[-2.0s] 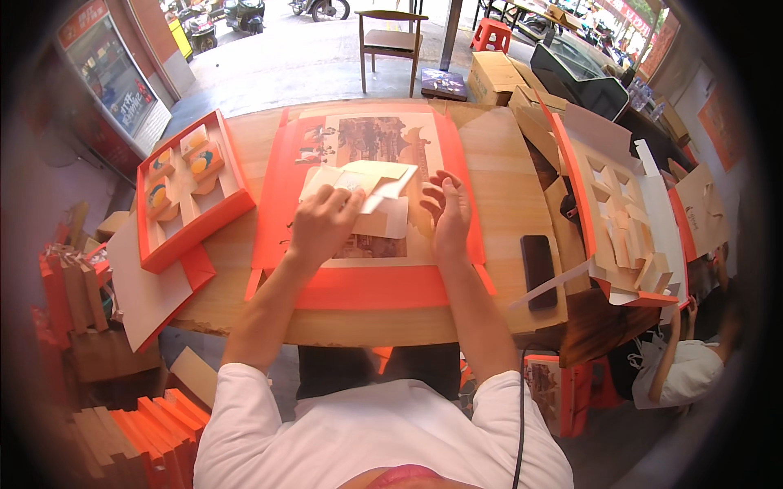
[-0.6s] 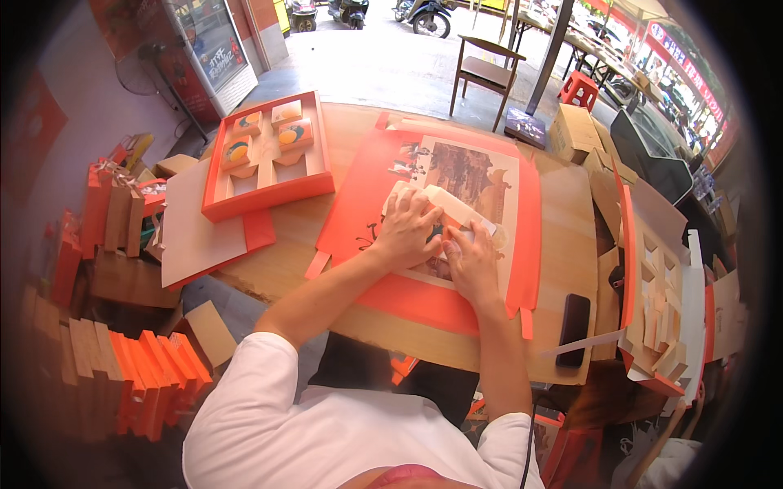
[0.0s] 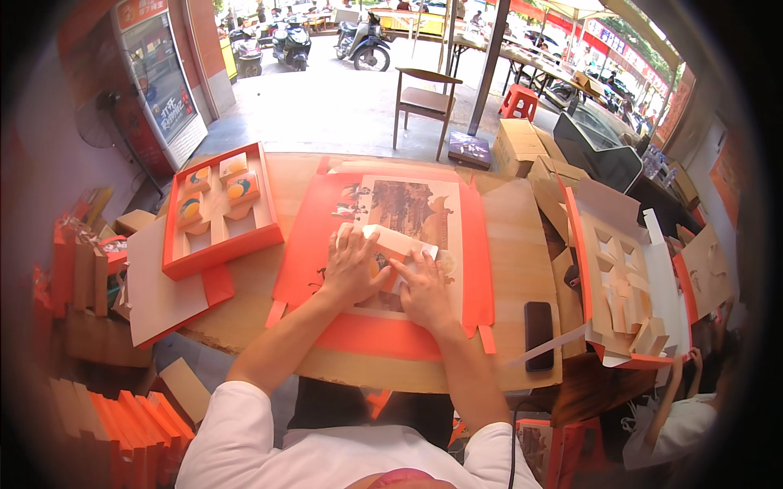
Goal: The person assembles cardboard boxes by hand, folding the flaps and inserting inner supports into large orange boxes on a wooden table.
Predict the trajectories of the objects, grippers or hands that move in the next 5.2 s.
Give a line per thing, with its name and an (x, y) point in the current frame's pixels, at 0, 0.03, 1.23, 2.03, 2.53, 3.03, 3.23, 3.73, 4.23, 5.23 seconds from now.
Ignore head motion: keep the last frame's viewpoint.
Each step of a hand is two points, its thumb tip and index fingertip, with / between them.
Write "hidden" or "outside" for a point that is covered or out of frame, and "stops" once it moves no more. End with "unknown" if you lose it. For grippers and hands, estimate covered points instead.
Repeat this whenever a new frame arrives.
left hand: (387, 268)/(376, 231) (387, 268)/(376, 231) (378, 269)/(381, 243) (385, 266)/(378, 239) (311, 198)/(312, 188) (260, 193)/(228, 179) (256, 193)/(224, 177) (255, 192)/(223, 181) (253, 187)/(221, 174) (238, 207)/(233, 182)
right hand: (406, 284)/(395, 260) (406, 284)/(394, 260) (395, 278)/(410, 251) (396, 254)/(392, 233) (395, 252)/(394, 231) (379, 259)/(377, 236) (377, 259)/(376, 237) (372, 260)/(371, 238) (379, 258)/(375, 237) (380, 259)/(375, 239)

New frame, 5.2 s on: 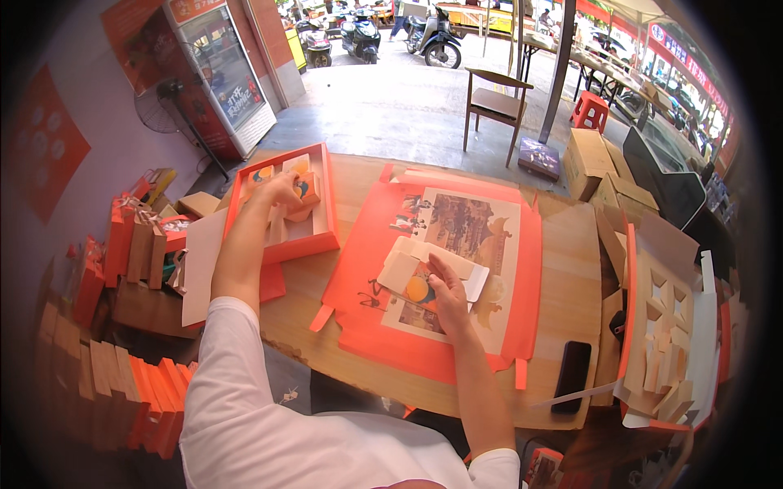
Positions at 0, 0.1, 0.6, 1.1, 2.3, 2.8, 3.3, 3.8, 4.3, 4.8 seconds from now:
left hand: (299, 207)/(295, 181) (300, 206)/(296, 180) (297, 203)/(297, 178) (306, 198)/(309, 172) (286, 200)/(293, 183) (282, 196)/(285, 181) (284, 198)/(285, 181) (304, 197)/(302, 179) (304, 198)/(300, 180) (316, 195)/(309, 175)

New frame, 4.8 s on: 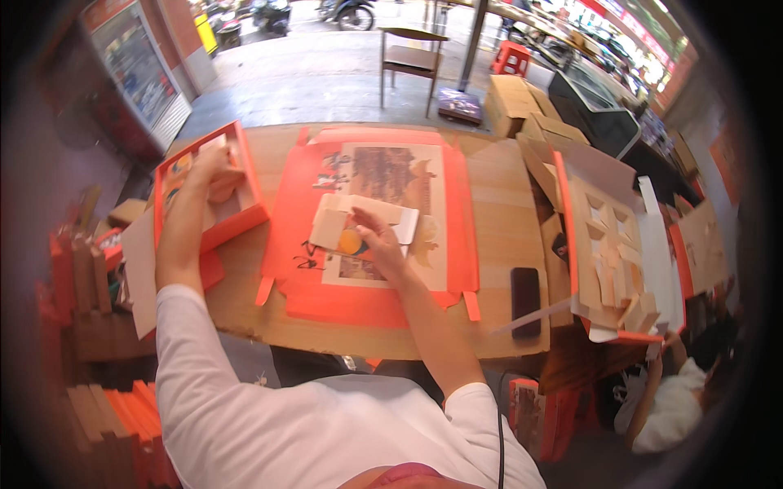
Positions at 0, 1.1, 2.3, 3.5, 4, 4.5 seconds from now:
small assembled box with moon print: hidden (179, 201) hidden (184, 195) (234, 201) (359, 225)
left hand: (238, 173)/(228, 154) (239, 172)/(209, 154) (217, 188)/(215, 163) (182, 207)/(177, 184) (249, 225)/(233, 172) (360, 246)/(336, 197)
right hand: (359, 228)/(354, 208) (361, 226)/(355, 208) (370, 229)/(362, 210) (368, 233)/(361, 217) (381, 222)/(369, 211) (377, 223)/(367, 206)

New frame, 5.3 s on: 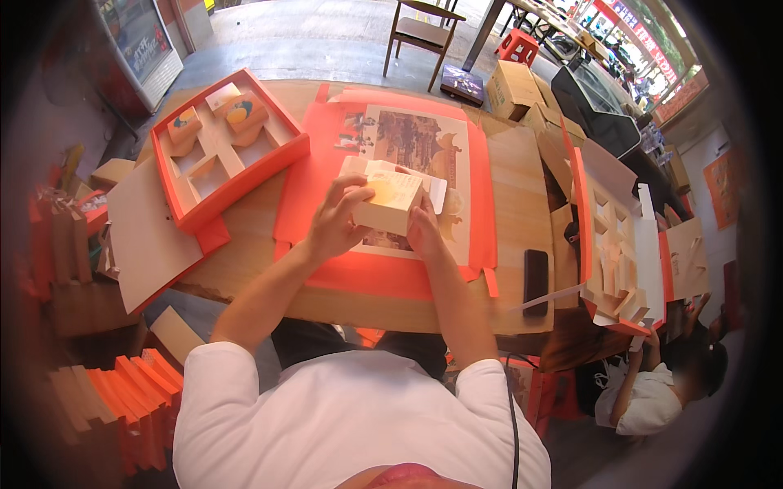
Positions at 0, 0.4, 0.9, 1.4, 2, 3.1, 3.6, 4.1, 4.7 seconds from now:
small assembled box with moon print: (388, 200) (394, 197) (391, 199) (386, 198) (389, 195) (382, 194) (372, 196) (358, 196) (360, 192)
left hand: (374, 215)/(369, 190) (372, 207)/(367, 180) (369, 206)/(366, 180) (362, 206)/(362, 174) (345, 202)/(352, 185) (333, 169)/(342, 161) (322, 168)/(328, 159) (309, 167)/(310, 156) (311, 160)/(309, 150)
right hand: (416, 208)/(400, 172) (408, 188)/(397, 180) (402, 191)/(396, 171) (404, 187)/(391, 177) (419, 181)/(399, 175) (395, 201)/(391, 181) (378, 221)/(380, 186) (371, 219)/(374, 182) (366, 212)/(375, 189)

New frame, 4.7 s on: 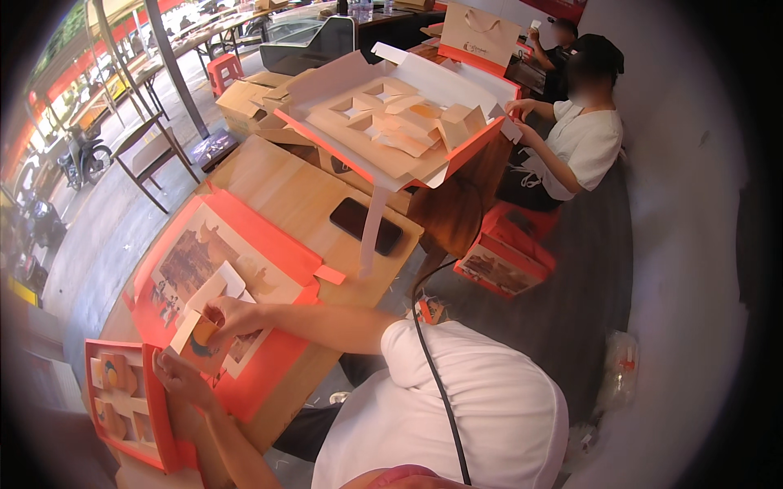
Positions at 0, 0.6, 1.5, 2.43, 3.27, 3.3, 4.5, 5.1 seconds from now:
small assembled box with moon print: (201, 337) (197, 335) (183, 327) (179, 330) (187, 334) (187, 335) (184, 333) (184, 328)
left hand: (160, 357)/(155, 350) (159, 356)/(154, 350) (163, 361)/(156, 347) (170, 358)/(171, 340) (163, 358)/(170, 339) (164, 358)/(171, 338) (183, 354)/(163, 341) (178, 353)/(165, 348)
right hand: (213, 347)/(204, 325) (210, 350)/(207, 322) (205, 322)/(200, 305) (206, 317)/(198, 311) (208, 334)/(186, 300) (208, 334)/(186, 300) (213, 341)/(214, 341) (211, 334)/(207, 334)

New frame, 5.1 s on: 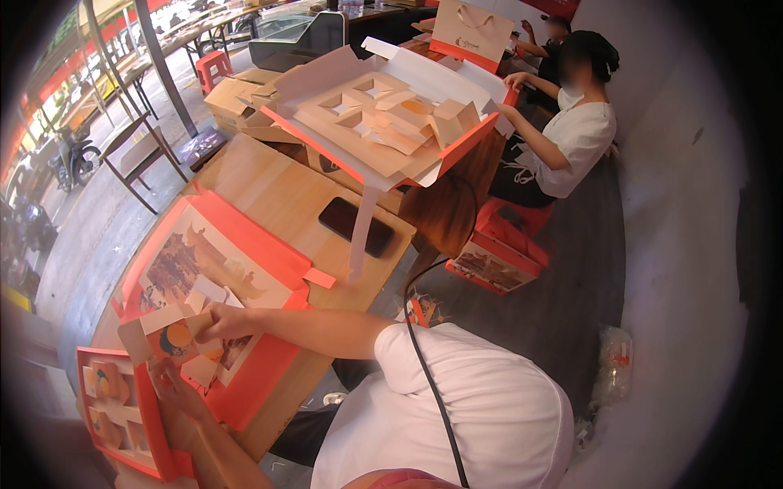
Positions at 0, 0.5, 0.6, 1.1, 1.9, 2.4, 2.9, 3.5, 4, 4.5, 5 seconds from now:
small assembled box with moon print: (174, 335) (174, 331) (168, 332) (171, 323) (177, 312) (176, 313) (175, 308) (177, 303) (175, 305) (179, 308) (185, 309)
left hand: (169, 361)/(155, 356) (178, 358)/(166, 354) (174, 359)/(162, 355) (169, 359)/(169, 364) (174, 355)/(176, 350) (166, 357)/(173, 351) (169, 356)/(159, 350) (167, 357)/(135, 367) (166, 359)/(157, 348) (177, 354)/(169, 349) (176, 353)/(170, 345)
right hand: (200, 341)/(196, 341) (201, 342)/(189, 332) (204, 346)/(192, 332) (198, 346)/(198, 334) (195, 338)/(187, 325) (192, 332)/(188, 325) (194, 329)/(184, 318) (195, 325)/(187, 314) (195, 321)/(194, 325) (194, 324)/(188, 317) (196, 326)/(188, 317)

